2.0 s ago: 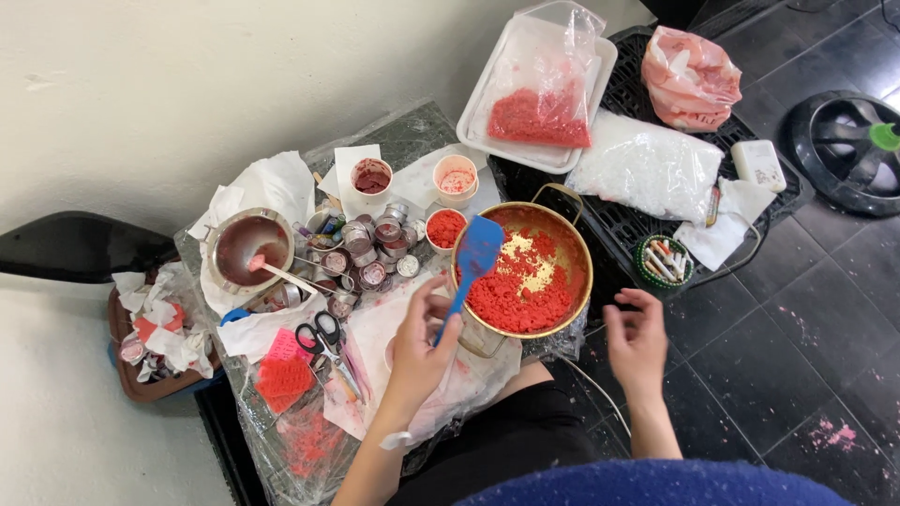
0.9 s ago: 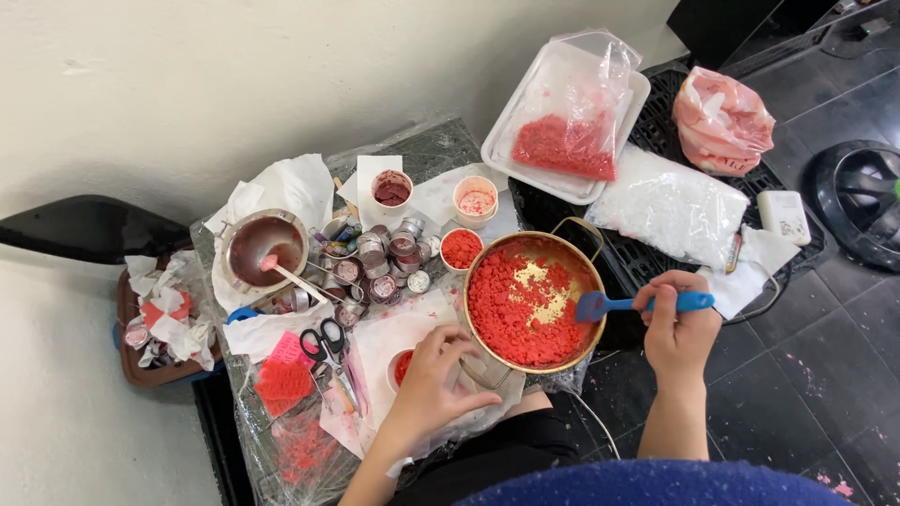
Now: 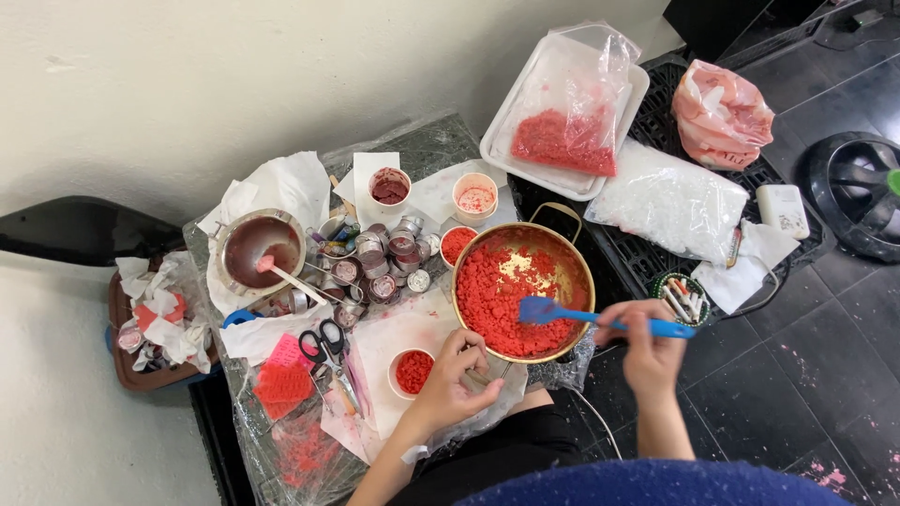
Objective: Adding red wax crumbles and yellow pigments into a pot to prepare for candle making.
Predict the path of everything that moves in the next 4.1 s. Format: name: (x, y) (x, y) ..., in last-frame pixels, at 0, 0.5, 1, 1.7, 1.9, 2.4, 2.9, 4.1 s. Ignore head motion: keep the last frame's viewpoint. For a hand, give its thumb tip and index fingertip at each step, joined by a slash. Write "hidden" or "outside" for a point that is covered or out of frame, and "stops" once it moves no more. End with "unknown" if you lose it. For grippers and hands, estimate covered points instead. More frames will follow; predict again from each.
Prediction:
blue silicone spatula: (602, 319) (624, 303) (603, 329) (555, 364) (548, 354) (600, 329) (539, 357) (598, 306)
left hand: (499, 388)/(476, 377) (498, 384)/(482, 370) (489, 372)/(478, 369) (494, 373)/(480, 372) (495, 374)/(483, 373) (491, 366)/(473, 370) (496, 372)/(481, 377) (489, 371)/(468, 371)
right hand: (635, 310)/(624, 318) (653, 270)/(638, 294) (636, 315)/(621, 326) (547, 355)/(549, 368) (532, 343)/(534, 353) (627, 303)/(617, 325) (541, 348)/(530, 364) (621, 291)/(609, 305)

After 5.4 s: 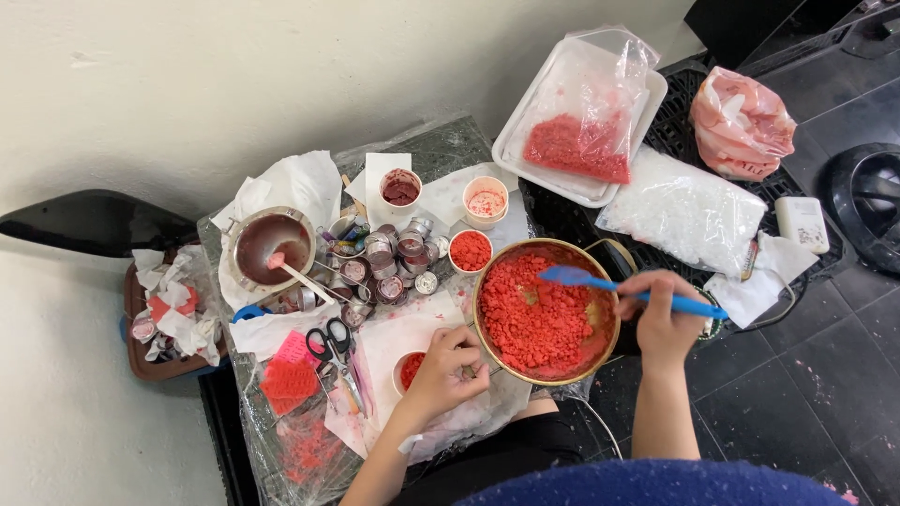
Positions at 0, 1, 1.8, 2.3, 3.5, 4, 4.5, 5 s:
blue silicone spatula: (629, 291) (623, 275) (664, 336) (660, 329) (607, 322) (633, 331) (647, 316) (639, 330)
left hand: (485, 372)/(467, 372) (501, 375)/(480, 377) (511, 388)/(484, 380) (513, 384)/(485, 379) (515, 380)/(489, 378) (511, 380)/(484, 379) (507, 375)/(480, 376) (501, 376)/(476, 343)
right hand: (661, 278)/(630, 289) (637, 257)/(622, 284) (699, 311)/(679, 335) (675, 319)/(669, 331) (623, 311)/(610, 323) (663, 310)/(646, 331) (692, 303)/(666, 317) (675, 318)/(657, 331)

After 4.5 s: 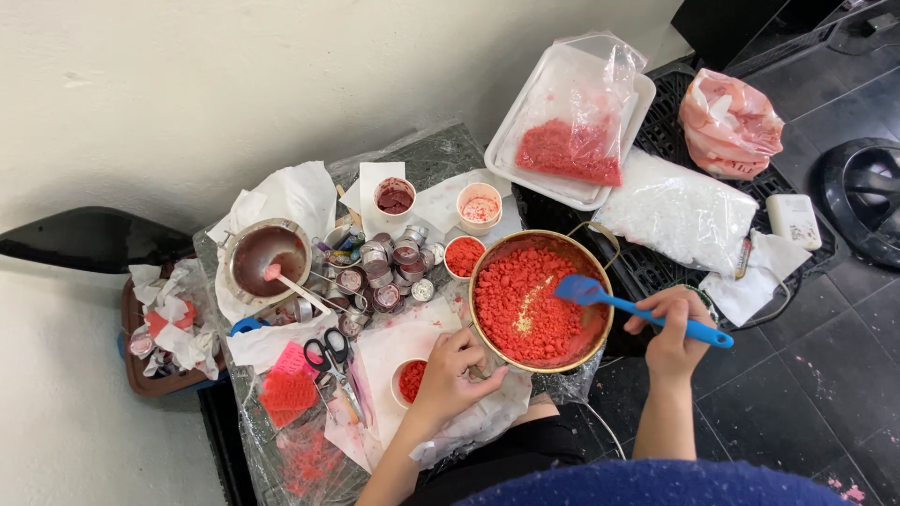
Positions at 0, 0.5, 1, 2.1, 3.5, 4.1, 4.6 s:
blue silicone spatula: (640, 312) (632, 327) (632, 316) (601, 316) stops
white paper cup of red wax crumbles: (412, 381) (412, 381) (420, 377) (393, 358) stops
left hand: (502, 376)/(476, 377) (496, 377)/(471, 345) (444, 395)/(434, 351) (486, 354)/(480, 355) (481, 365)/(496, 337) (483, 360)/(496, 345) (471, 352)/(466, 341)
right hand: (683, 298)/(658, 313) (667, 314)/(649, 327) (669, 306)/(653, 313) (630, 308)/(618, 313) stops

